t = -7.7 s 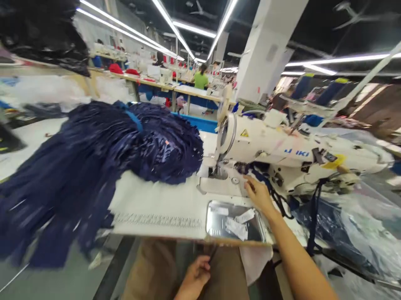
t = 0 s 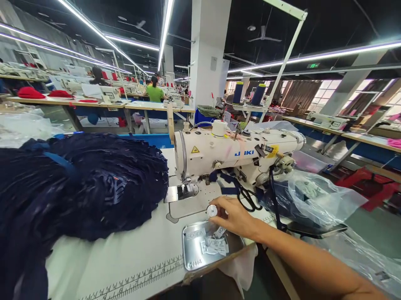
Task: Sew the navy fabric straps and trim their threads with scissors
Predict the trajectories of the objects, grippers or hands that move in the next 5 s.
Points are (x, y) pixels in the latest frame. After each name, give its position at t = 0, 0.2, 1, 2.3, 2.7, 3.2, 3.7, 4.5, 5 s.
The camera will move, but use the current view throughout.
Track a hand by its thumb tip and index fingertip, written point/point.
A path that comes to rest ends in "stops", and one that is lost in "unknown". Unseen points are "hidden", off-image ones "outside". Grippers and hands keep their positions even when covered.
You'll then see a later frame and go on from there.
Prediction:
small metal bobbin case: hidden hidden (179, 255) (178, 241) (183, 255) (181, 255) (175, 249) (178, 246) (178, 246)
round silver bobbin: (212, 211) (206, 226) (176, 255) (178, 241) hidden hidden hidden (179, 247) (178, 246)
right hand: (209, 218)/(210, 209) (202, 241)/(203, 225) (196, 224)/(191, 220) (183, 236)/(186, 239) (190, 251)/(192, 253) (189, 252)/(192, 253) (189, 246)/(194, 244) (184, 241)/(189, 245) (181, 239)/(185, 236)

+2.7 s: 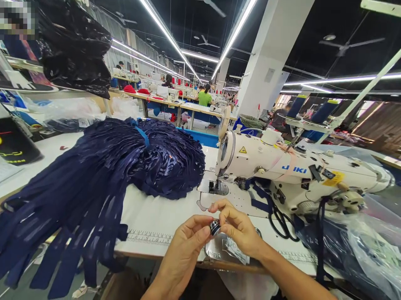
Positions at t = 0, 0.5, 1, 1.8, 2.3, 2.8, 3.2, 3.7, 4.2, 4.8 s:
small metal bobbin case: (215, 227) (214, 226) (209, 220) (211, 220) (210, 220) (210, 225) (207, 224) (214, 224) (221, 224) hidden
round silver bobbin: hidden hidden hidden (212, 220) (210, 220) (210, 225) (207, 224) (214, 223) (221, 223) hidden
black-handled scissors: (278, 220) (278, 220) (278, 220) (278, 220) (278, 220) (278, 220) (278, 220) (278, 220) (276, 213) (286, 224)
left hand: (211, 227)/(212, 222) (210, 227)/(213, 223) (204, 220)/(207, 217) (206, 219)/(209, 213) (208, 219)/(209, 212) (207, 222)/(209, 218) (204, 222)/(207, 217) unknown
right hand: (223, 227)/(222, 230) (222, 227)/(222, 230) (222, 223)/(223, 226) (218, 217)/(220, 224) (214, 215)/(217, 215) (215, 214)/(218, 221) (221, 204)/(223, 213) (216, 212)/(221, 222) (281, 214)/(277, 210) (275, 216)/(270, 213)

